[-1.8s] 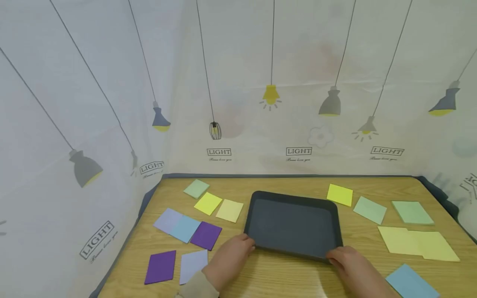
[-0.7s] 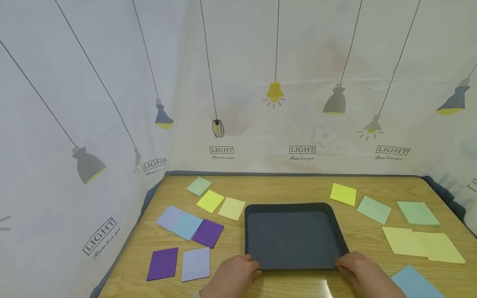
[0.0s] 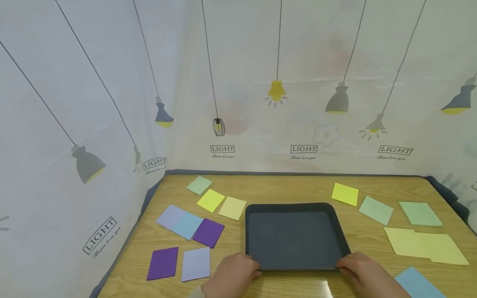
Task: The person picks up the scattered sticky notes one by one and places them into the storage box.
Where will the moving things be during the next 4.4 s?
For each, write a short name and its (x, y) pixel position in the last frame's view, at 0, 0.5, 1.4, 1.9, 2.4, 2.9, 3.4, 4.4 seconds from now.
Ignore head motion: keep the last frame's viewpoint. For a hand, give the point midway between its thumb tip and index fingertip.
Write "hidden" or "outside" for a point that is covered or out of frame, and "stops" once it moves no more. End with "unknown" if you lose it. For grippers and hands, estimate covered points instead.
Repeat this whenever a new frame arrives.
right hand: (334, 265) (333, 260) (331, 237) (335, 227) (343, 216) (354, 212) (363, 211) (373, 199)

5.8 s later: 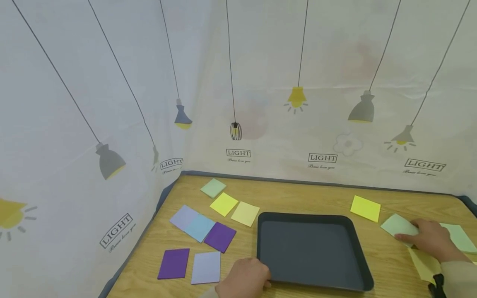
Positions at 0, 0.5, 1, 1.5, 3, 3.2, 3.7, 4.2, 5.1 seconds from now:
light green sticky note pad: (399, 228) (401, 226) (401, 227) (398, 225) (336, 221) (320, 220) (295, 227) (284, 233) (278, 239)
right hand: (395, 227) (397, 224) (408, 216) (401, 211) (334, 205) (320, 205) (296, 211) (284, 217) (280, 226)

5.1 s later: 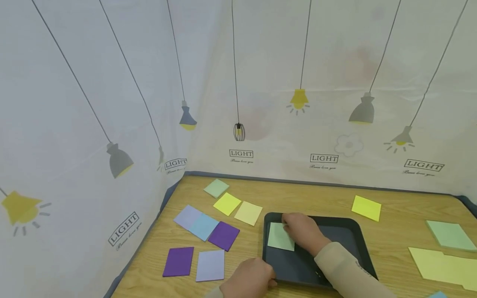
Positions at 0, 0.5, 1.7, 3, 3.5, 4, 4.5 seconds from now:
right hand: (282, 225) (281, 224) (282, 223) (294, 221) (309, 220) (323, 220) (334, 218)

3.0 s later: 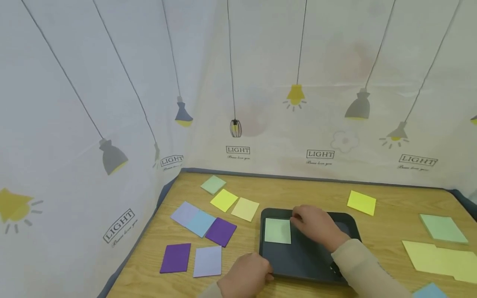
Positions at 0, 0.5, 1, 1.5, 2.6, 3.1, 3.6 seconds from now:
right hand: (290, 217) (305, 216) (320, 215) (331, 213) (354, 213) (366, 215) (379, 216)

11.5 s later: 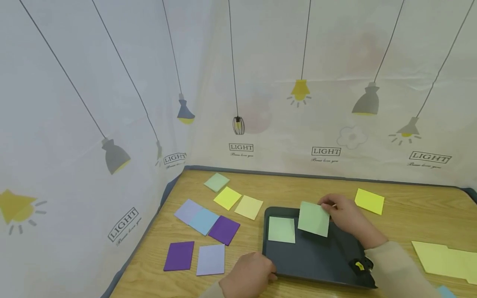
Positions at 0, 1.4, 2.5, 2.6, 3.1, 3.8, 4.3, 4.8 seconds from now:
thicker light green sticky note pad: (314, 219) (285, 229) stops
right hand: (317, 203) (288, 212) (287, 214) (287, 214) (285, 214) (288, 213) (296, 212) (306, 212)

